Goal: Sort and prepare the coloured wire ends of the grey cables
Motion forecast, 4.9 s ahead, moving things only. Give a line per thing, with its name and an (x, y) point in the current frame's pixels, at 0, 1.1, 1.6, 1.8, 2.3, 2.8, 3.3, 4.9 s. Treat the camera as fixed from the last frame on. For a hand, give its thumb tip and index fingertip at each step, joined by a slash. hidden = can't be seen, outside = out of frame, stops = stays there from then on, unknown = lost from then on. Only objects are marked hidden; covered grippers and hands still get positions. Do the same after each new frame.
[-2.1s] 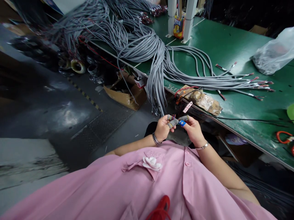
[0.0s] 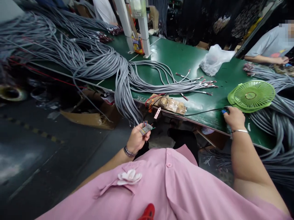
grey cable with coloured wire ends: (145, 124) (125, 131) (127, 130) (132, 130) (136, 131) (137, 134) (136, 134) (127, 130)
left hand: (149, 127)/(149, 129) (130, 133)/(131, 134) (132, 131)/(133, 133) (136, 131)/(137, 133) (141, 132)/(141, 134) (137, 129)/(140, 131) (137, 129)/(140, 131) (131, 132)/(132, 131)
right hand: (224, 113)/(225, 109) (156, 120)/(159, 119) (148, 123)/(148, 123) (142, 127)/(141, 126) (141, 132)/(143, 127) (144, 130)/(146, 126) (144, 130)/(146, 125) unknown

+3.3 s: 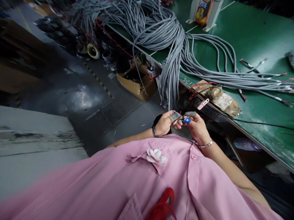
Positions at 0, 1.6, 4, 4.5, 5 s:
grey cable with coloured wire ends: (176, 119) (169, 112) (174, 113) (172, 113) (170, 112)
small black wire cutters with red cord: hidden hidden hidden (241, 156) (191, 119)
left hand: (179, 115)/(180, 117) (173, 115)/(172, 115) (183, 120)/(182, 119) (183, 118)/(180, 118) (178, 116)/(176, 116)

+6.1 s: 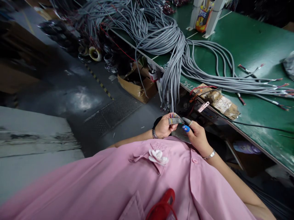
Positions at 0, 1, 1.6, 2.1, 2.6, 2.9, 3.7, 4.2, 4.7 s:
right hand: (184, 127)/(182, 121) (185, 127)/(185, 132) (184, 127)/(183, 132) (189, 125)/(186, 127) (185, 129)/(182, 123) (185, 129)/(183, 127) (187, 126)/(183, 126) (184, 128)/(181, 124) (188, 125)/(185, 124)

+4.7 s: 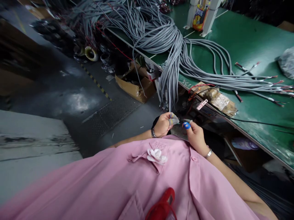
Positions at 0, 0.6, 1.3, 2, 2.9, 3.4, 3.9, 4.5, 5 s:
grey cable with coloured wire ends: (170, 115) (171, 116) (171, 115) (168, 112) (169, 114) (169, 113) (166, 111) (155, 116) (155, 116)
small black wire cutters with red cord: (185, 123) (189, 117) (195, 116) (186, 120) (182, 121) (188, 120) (188, 120) (213, 125) (206, 128)
left hand: (179, 121)/(175, 121) (180, 122)/(176, 122) (181, 122)/(177, 122) (176, 117)/(174, 117) (178, 119)/(174, 119) (178, 118)/(175, 118) (173, 115)/(173, 116) (150, 104)/(157, 116) (157, 135)/(166, 131)
right hand: (187, 123)/(184, 122) (182, 123)/(183, 118) (189, 120)/(192, 120) (187, 122)/(182, 122) (184, 125)/(182, 123) (189, 122)/(185, 120) (189, 122)/(186, 120) (215, 127)/(208, 128) (207, 129)/(204, 134)

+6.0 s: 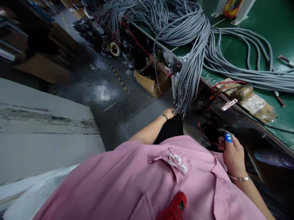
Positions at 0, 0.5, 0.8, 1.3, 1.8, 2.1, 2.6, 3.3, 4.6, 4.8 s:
grey cable with coloured wire ends: (177, 111) (183, 123) (186, 124) (188, 125) (185, 120) (184, 114) (181, 119) stops
small black wire cutters with red cord: (226, 134) (224, 133) (228, 136) (229, 137) (255, 138) outside outside outside outside outside
bunch of grey cables with white sleeves: (260, 79) (260, 79) (260, 79) (260, 79) (260, 79) (260, 79) (236, 78) (252, 81) (244, 80) (245, 81)
left hand: (178, 115)/(176, 113) (185, 124)/(185, 124) (190, 126)/(188, 126) (193, 128)/(189, 127) (190, 125)/(190, 124) (200, 99)/(203, 96) (250, 84)/(256, 73) (266, 89)/(261, 76) (266, 86)/(259, 76) (264, 85)/(262, 79)
right hand: (227, 136)/(221, 139) (225, 134)/(220, 138) (229, 137)/(222, 141) (231, 138)/(224, 140) (256, 143)/(247, 141) outside outside outside outside outside

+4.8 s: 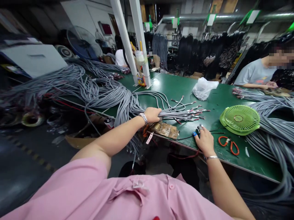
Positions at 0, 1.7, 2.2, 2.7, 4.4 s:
small black wire cutters with red cord: (199, 129) hidden (197, 131) (190, 133) (190, 133)
bunch of grey cables with white sleeves: (161, 114) (8, 171) (125, 147) (135, 145) (109, 158)
left hand: (160, 118)/(159, 114) outside (119, 152)/(120, 153) (133, 151)/(134, 150) (94, 161)/(108, 156)

